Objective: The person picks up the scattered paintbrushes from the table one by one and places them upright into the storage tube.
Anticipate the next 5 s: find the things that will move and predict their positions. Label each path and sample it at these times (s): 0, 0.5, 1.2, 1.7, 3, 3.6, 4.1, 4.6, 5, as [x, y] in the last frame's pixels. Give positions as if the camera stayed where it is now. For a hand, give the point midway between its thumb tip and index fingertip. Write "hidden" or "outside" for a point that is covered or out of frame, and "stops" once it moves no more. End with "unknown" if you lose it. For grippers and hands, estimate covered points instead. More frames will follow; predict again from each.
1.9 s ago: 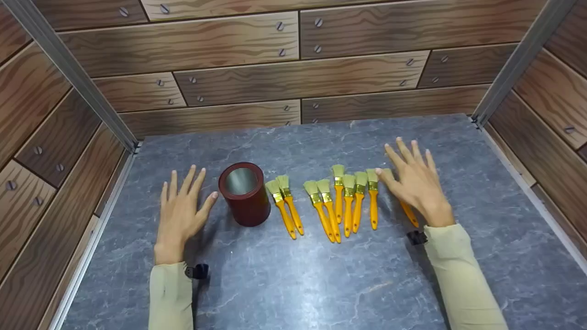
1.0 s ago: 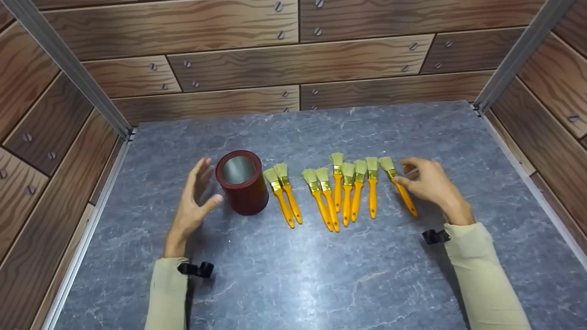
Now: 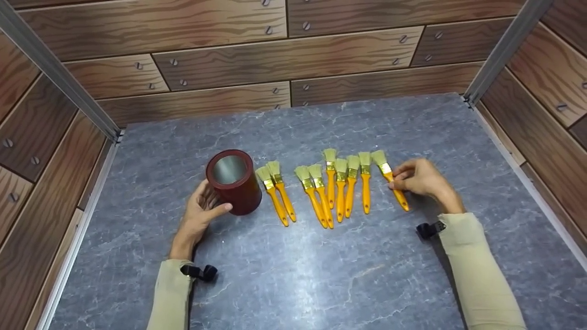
orange-handled paintbrush: [392, 181] [393, 177] [344, 136] [294, 128] [225, 149] [224, 176] stops
right hand: [397, 185] [397, 182] [350, 148] [302, 140] [234, 157] [238, 160] [258, 161] [300, 164] [331, 166]

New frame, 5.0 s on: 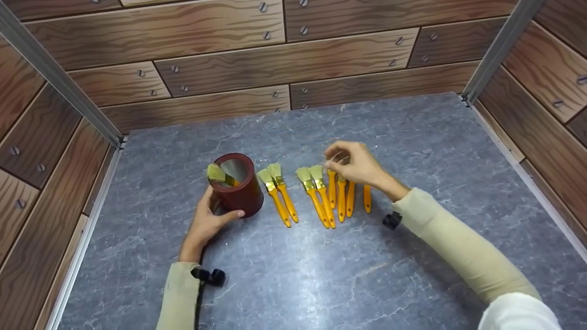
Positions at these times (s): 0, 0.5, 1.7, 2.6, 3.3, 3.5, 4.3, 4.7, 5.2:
orange-handled paintbrush: [367, 190] [367, 190] [366, 181] [369, 179] [369, 165] [361, 160] [306, 152] [272, 143] [244, 142]
right hand: [332, 166] [354, 171] [374, 186] [376, 186] [374, 172] [366, 169] [312, 159] [280, 151] [252, 150]

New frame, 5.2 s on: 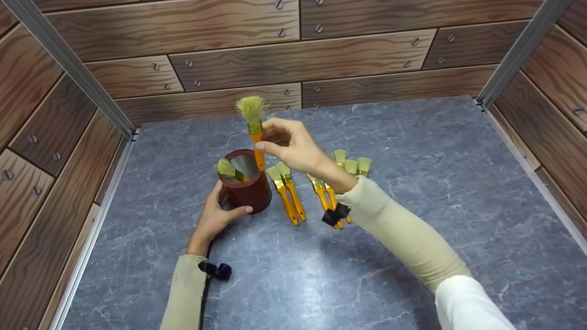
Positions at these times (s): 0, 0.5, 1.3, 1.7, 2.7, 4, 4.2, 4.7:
orange-handled paintbrush: [257, 138] [235, 136] [238, 164] stops
orange-handled paintbrush: [363, 171] [363, 171] [363, 171] [363, 171] [363, 171] [363, 171] [363, 171] [368, 188]
right hand: [264, 147] [244, 144] [242, 153] [246, 154] [292, 155] [353, 178] [360, 184] [367, 192]

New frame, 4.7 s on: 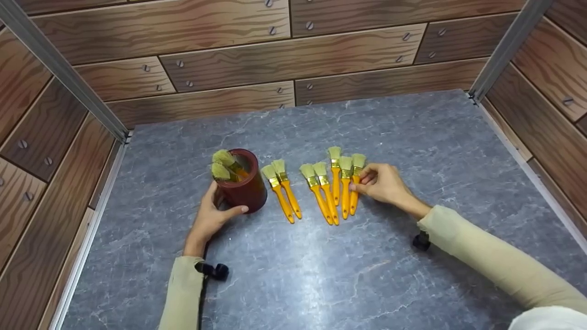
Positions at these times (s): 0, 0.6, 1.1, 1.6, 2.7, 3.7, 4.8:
orange-handled paintbrush: [356, 183] [361, 185] [364, 184] [365, 181] [320, 146] [252, 128] [235, 146]
right hand: [362, 188] [369, 190] [371, 190] [372, 187] [328, 155] [261, 139] [244, 146]

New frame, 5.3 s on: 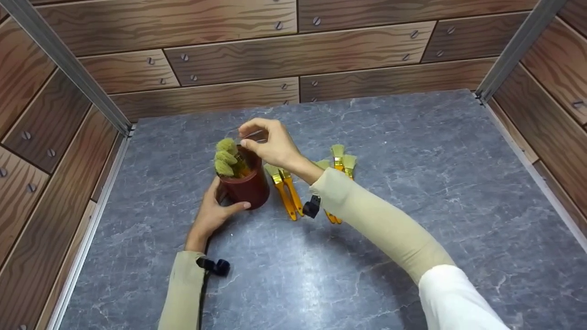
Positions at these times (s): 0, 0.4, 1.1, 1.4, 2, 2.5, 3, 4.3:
orange-handled paintbrush: [349, 172] [349, 172] [349, 172] [349, 172] [349, 172] [352, 190] [357, 190] [366, 179]
right hand: [251, 144] [267, 144] [308, 149] [326, 156] [345, 174] [352, 189] [359, 193] [366, 185]

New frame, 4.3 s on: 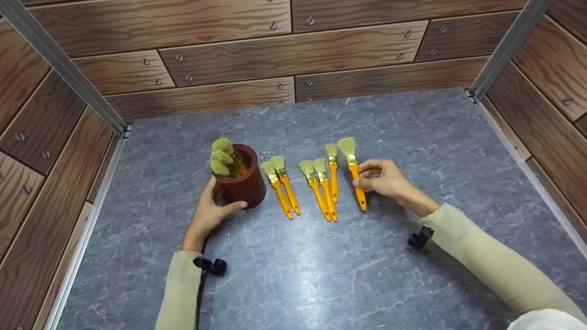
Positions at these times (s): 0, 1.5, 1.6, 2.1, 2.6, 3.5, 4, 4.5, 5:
orange-handled paintbrush: [355, 173] [290, 150] [286, 148] [260, 142] [242, 138] [233, 136] [231, 137] [230, 148] [230, 148]
right hand: [361, 183] [299, 162] [295, 160] [269, 154] [252, 148] [244, 141] [243, 143] [242, 144] [251, 141]

